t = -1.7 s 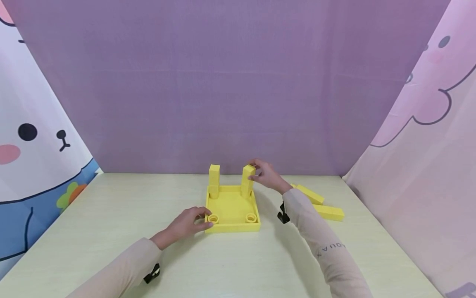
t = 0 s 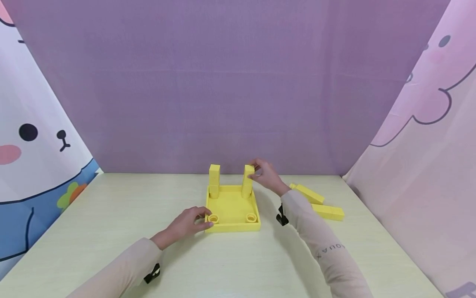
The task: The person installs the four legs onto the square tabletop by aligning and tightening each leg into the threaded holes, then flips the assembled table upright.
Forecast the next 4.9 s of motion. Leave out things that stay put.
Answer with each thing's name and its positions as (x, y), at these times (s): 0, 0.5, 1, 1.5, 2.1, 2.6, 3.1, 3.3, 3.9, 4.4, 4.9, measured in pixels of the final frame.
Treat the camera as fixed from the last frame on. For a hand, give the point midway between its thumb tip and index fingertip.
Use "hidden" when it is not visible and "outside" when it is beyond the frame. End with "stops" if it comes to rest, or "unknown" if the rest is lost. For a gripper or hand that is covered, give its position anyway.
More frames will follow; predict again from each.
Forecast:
right hand: (246, 171) (247, 171) (246, 171) (246, 171) (252, 170) (264, 179) (278, 191) (284, 196) (302, 203) (315, 206) (326, 206)

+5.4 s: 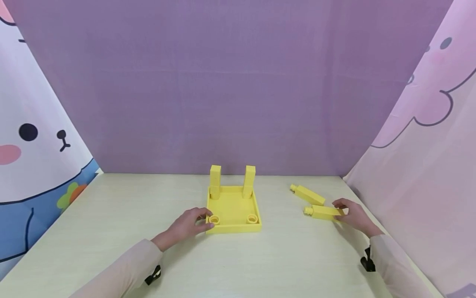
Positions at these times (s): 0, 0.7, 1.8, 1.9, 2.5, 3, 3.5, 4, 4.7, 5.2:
yellow square table leg: (326, 213) (325, 213) (325, 207) (324, 206) (321, 203) (317, 200) (313, 199) (307, 198) (290, 197) (275, 193)
right hand: (333, 212) (334, 215) (333, 205) (333, 204) (330, 200) (325, 194) (317, 190) (308, 188) (290, 187) (274, 185)

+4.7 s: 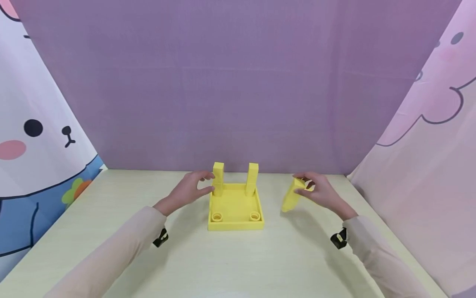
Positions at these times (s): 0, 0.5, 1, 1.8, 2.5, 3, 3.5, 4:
yellow square table leg: (293, 195) (278, 192) (260, 193) (230, 197) (221, 201) (220, 203) (218, 203) hidden
left hand: (213, 184) (213, 170) (214, 165) (217, 166) stops
right hand: (293, 185) (277, 183) (257, 182) (228, 188) (217, 192) (215, 194) (213, 194) unknown

